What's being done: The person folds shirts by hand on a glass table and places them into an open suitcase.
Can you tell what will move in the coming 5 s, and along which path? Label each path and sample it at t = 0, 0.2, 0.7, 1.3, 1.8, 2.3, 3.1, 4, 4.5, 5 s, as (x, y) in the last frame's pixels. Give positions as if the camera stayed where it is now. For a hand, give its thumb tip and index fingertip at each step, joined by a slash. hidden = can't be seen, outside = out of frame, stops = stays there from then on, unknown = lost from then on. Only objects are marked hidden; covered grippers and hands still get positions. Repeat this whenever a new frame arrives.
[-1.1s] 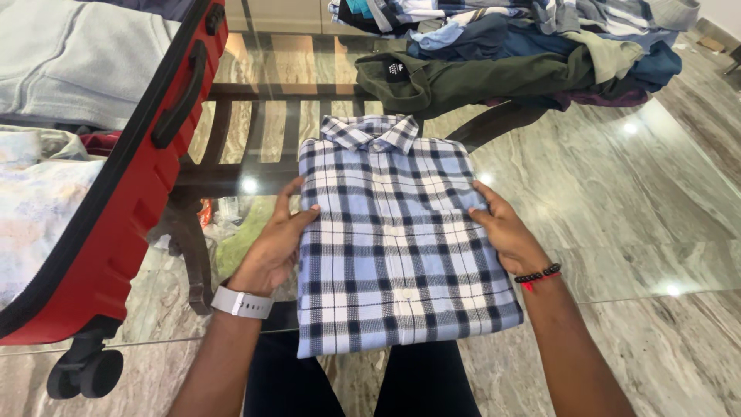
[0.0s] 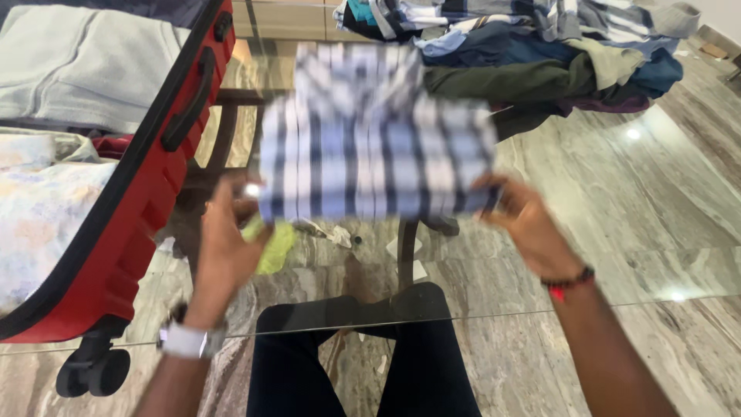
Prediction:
blue and white plaid shirt: (373, 148) (367, 225) (372, 223) (375, 231) (374, 232) (374, 232) (374, 232) (374, 232) (374, 232) (364, 233)
left hand: (278, 222)/(262, 177) (279, 273)/(244, 233) (286, 231)/(270, 197) (293, 245)/(288, 209) (345, 197)/(357, 169) (391, 203)/(370, 202) (392, 198)/(397, 174) (345, 222)/(324, 187) (286, 218)/(247, 188) (273, 214)/(283, 195)
right hand: (476, 215)/(477, 185) (476, 239)/(478, 213) (461, 219)/(467, 175) (468, 235)/(456, 205) (369, 209)/(372, 167) (406, 191)/(397, 184) (408, 200)/(406, 168) (412, 212)/(416, 176) (438, 221)/(465, 182) (444, 220)/(452, 176)

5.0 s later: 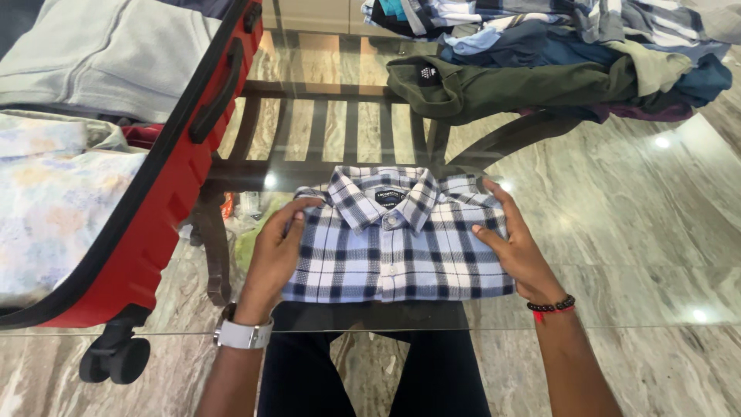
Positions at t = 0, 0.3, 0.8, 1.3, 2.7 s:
blue and white plaid shirt: (394, 241) (388, 253) (352, 252) outside outside
left hand: (301, 215)/(311, 196) (294, 229)/(305, 198) (247, 218)/(258, 167) outside outside
right hand: (473, 230)/(483, 185) (481, 229)/(469, 202) (459, 231)/(449, 188) (185, 93)/(168, 36) (71, 281)/outside

